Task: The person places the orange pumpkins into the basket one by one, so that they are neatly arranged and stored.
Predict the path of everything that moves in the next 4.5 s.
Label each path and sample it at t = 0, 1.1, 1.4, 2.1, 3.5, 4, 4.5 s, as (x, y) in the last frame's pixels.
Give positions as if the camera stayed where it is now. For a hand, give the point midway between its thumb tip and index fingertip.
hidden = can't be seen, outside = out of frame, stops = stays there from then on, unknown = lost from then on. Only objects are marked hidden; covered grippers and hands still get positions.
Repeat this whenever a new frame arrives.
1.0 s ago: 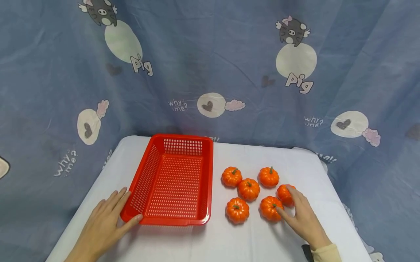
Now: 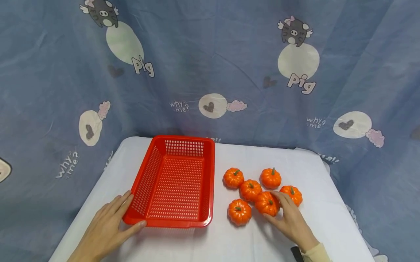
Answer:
small orange pumpkin: (266, 204) (162, 186) (159, 194) (159, 204) stops
right hand: (259, 202) (157, 185) (153, 194) (154, 202) (203, 184) (226, 197) (228, 208)

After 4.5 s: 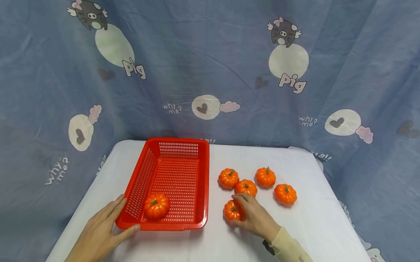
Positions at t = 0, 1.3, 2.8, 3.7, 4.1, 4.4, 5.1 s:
small orange pumpkin: (234, 212) (226, 190) (186, 186) (180, 203) (181, 205) stops
right hand: (224, 208) (217, 188) (177, 186) (172, 202) (172, 205) (170, 203) (175, 189)

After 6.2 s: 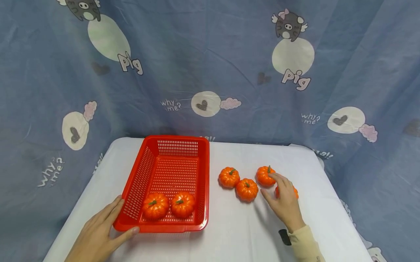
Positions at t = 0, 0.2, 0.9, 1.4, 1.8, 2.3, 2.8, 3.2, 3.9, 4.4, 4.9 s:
small orange pumpkin: (287, 193) (287, 193) (286, 194) (288, 191) (283, 184) (263, 177) (232, 173) (215, 171) (189, 169) (169, 161) (160, 159)
right hand: (258, 182) (274, 184) (278, 192) (281, 189) (277, 183) (256, 177) (226, 172) (209, 170) (183, 168) (164, 161) (154, 157)

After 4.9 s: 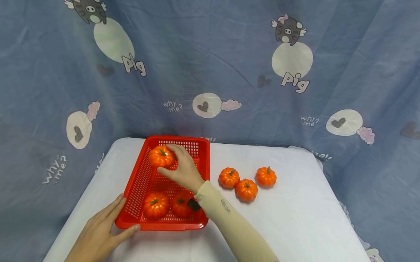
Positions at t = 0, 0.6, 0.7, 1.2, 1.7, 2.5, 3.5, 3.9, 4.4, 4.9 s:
small orange pumpkin: (161, 158) (160, 177) (159, 178) (159, 182) stops
right hand: (156, 157) (154, 174) (154, 175) (153, 180) (154, 179) (163, 165) (209, 166) (222, 172) (239, 177) (241, 183)

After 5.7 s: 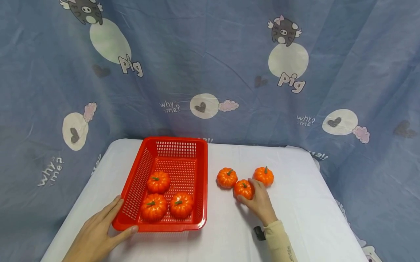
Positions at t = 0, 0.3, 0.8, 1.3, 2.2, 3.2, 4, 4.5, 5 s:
small orange pumpkin: (243, 190) (244, 190) (244, 187) (241, 184) (230, 176) (198, 172) (183, 177) (180, 182) (181, 184)
right hand: (237, 187) (237, 187) (238, 184) (235, 182) (223, 174) (190, 169) (176, 175) (174, 181) (174, 182)

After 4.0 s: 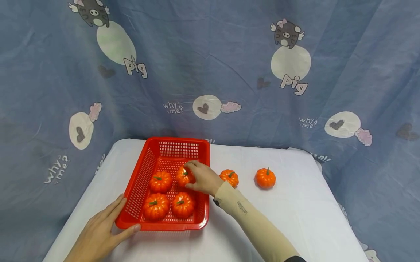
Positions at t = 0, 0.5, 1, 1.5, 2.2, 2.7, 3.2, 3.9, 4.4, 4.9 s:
small orange pumpkin: (229, 179) (229, 179) (229, 179) (229, 179) (229, 179) (229, 179) (227, 179) (228, 179) (228, 173) (224, 163)
right hand: (179, 175) (176, 181) (176, 182) (176, 182) (200, 164) (220, 168) (221, 177) (221, 178) (222, 172) (218, 162)

